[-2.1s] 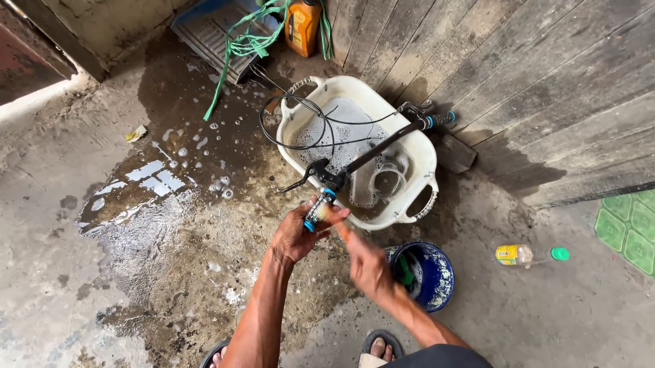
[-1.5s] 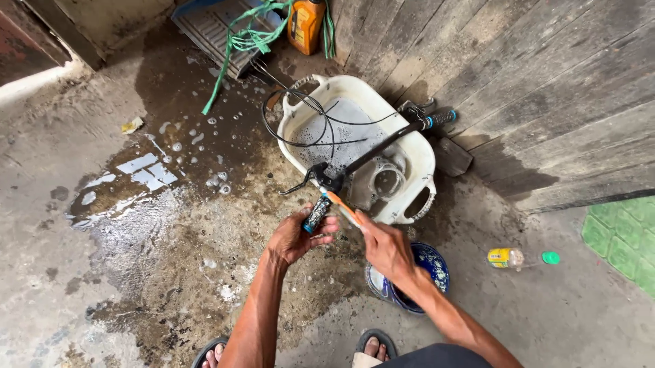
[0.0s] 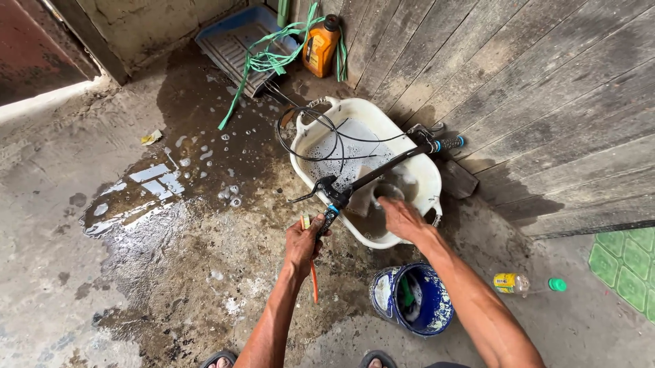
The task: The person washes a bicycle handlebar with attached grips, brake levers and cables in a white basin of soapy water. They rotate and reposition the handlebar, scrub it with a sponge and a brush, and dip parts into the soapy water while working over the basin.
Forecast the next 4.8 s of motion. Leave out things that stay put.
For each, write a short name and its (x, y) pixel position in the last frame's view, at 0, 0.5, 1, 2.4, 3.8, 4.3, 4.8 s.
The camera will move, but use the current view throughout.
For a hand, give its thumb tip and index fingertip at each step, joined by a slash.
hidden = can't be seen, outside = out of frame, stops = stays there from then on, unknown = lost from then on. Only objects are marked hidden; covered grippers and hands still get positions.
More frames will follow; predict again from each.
orange toothbrush: (311, 262) (312, 254) (313, 252) (322, 250) (339, 217) (407, 226) (405, 296)
clear plastic cup: (387, 194) (375, 204) (377, 206) (396, 193) stops
left hand: (320, 216)/(322, 223) (314, 213)/(318, 218) (309, 211)/(319, 212) (310, 216)/(316, 214) (314, 228)/(327, 241) (358, 248)/(357, 251) (380, 237)/(364, 242)
right hand: (398, 211)/(396, 206) (382, 221)/(380, 217) (387, 225)/(377, 222) (339, 272)/(345, 264) (372, 235)/(347, 211) (422, 238)/(418, 226) (412, 318)/(409, 307)

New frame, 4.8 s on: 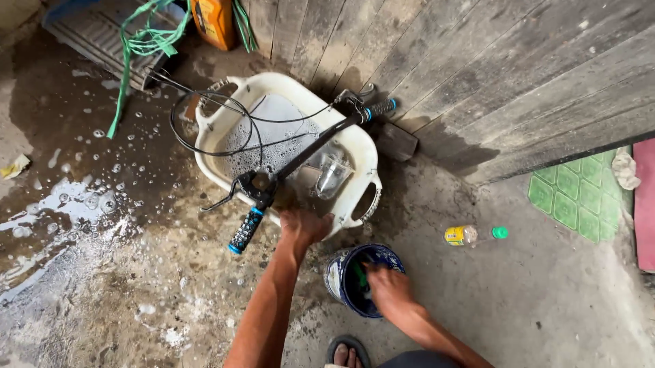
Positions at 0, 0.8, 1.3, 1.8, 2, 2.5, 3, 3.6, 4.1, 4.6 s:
orange toothbrush: (367, 267) (270, 217) (264, 226) (265, 230) (275, 241) (279, 209) (265, 241) (268, 234) (276, 250) (260, 252)
left hand: (330, 217)/(315, 224) (262, 232)/(236, 221) (267, 231)/(256, 224) (268, 231)/(260, 233) (270, 232)/(261, 230) (266, 235)/(257, 228) (252, 185)/(268, 215) (260, 193)/(268, 208) (265, 207)/(267, 225) (262, 201)/(272, 217)
right hand: (377, 286)/(373, 276) (303, 234)/(279, 210) (296, 227)/(268, 205) (295, 240)/(277, 223) (309, 248)/(280, 232) (309, 225)/(289, 205) (299, 250)/(277, 237) (278, 237)/(273, 246) (282, 255)/(279, 262) (255, 267)/(246, 274)

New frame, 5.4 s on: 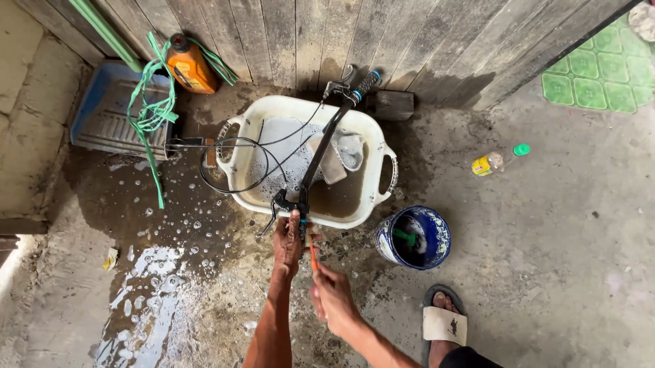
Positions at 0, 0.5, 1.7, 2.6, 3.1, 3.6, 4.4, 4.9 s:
orange toothbrush: (313, 256) (316, 242) (318, 253) (313, 259) (303, 251) (311, 214) hidden hidden
left hand: (293, 213)/(303, 219) (295, 214)/(302, 221) (315, 239)/(297, 231) (266, 225)/(305, 230) (258, 225)/(294, 225) (263, 225)/(294, 223) (261, 226)/(287, 225) (266, 226)/(295, 225)
right hand: (315, 259)/(306, 260) (316, 247)/(317, 257) (320, 252)/(315, 257) (337, 258)/(319, 250) (329, 250)/(312, 241) (334, 227)/(320, 212) (313, 240)/(310, 232) (318, 234)/(322, 226)

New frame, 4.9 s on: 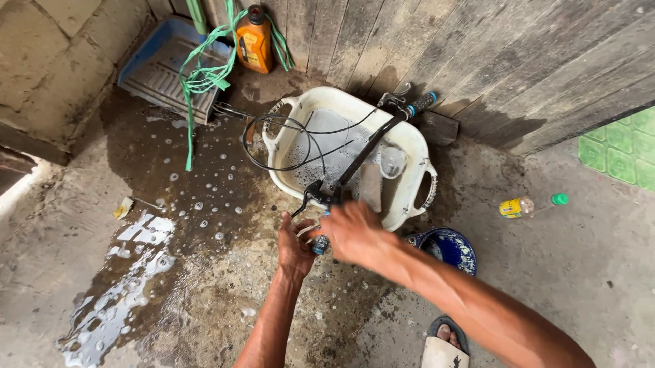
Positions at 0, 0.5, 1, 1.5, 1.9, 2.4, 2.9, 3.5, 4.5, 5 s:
black bicycle handlebar with grips, levers and cables: (364, 153) (366, 153) (365, 152) (328, 158) (333, 183) (317, 184) (304, 195) (323, 152) (330, 152) (334, 152)
orange toothbrush: hidden (351, 234) (361, 234) (436, 177) (470, 165) (454, 207) (419, 251) (364, 259) (431, 248) (453, 247)
left hand: (283, 215)/(311, 222) (320, 205)/(325, 211) (342, 214)/(326, 221) (273, 234)/(265, 230) (258, 249)/(248, 229) (231, 204)/(198, 183) (265, 192)/(262, 182) (321, 208)/(315, 194) (278, 214)/(296, 229) (263, 225)/(296, 230)
right hand: (340, 233)/(343, 227) (363, 247)/(347, 229) (374, 249)/(369, 233) (424, 186)/(423, 178) (447, 172)/(445, 179) (427, 218)/(427, 214) (398, 278)/(398, 262) (344, 275)/(338, 263) (436, 255)/(438, 251) (469, 261)/(465, 253)

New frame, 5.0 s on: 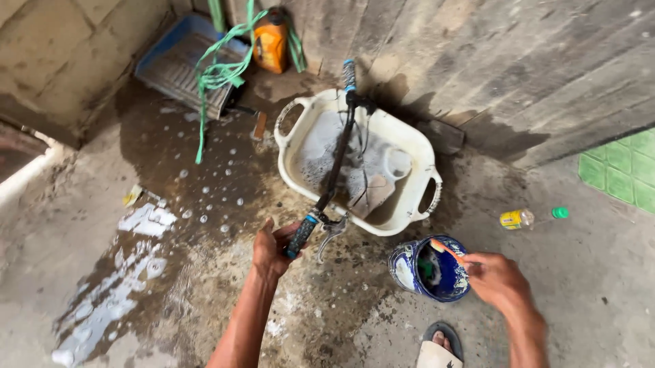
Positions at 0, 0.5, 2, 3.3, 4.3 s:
orange toothbrush: (452, 255) (312, 251) (319, 221) (311, 255) (310, 257)
left hand: (268, 221)/(299, 229) (279, 227)/(293, 227) (303, 229)/(309, 229) (267, 224)/(281, 225) (301, 227)/(306, 239)
right hand: (468, 269)/(464, 261) (336, 258)/(321, 241) (342, 249)/(328, 226) (337, 277)/(327, 257) (303, 281)/(313, 260)

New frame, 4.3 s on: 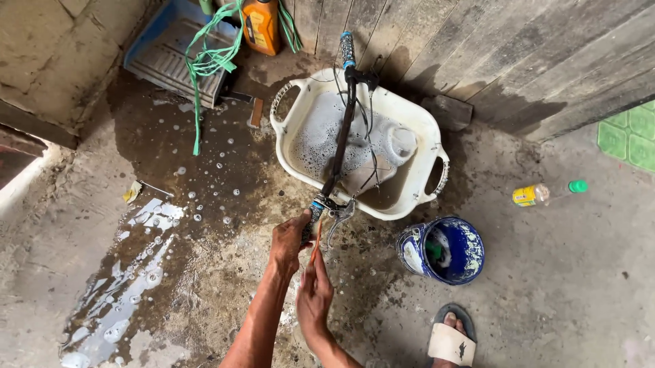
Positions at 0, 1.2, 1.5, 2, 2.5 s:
orange toothbrush: (316, 244) (313, 246) (309, 250) (304, 259) (320, 259)
left hand: (305, 215)/(311, 227) (306, 214)/(311, 220) (306, 216)/(313, 224) (304, 215)/(314, 220) (291, 210)/(308, 217)
right hand: (310, 269)/(319, 247) (306, 264)/(316, 242) (308, 268)/(315, 248) (307, 283)/(307, 261) (326, 280)/(328, 258)

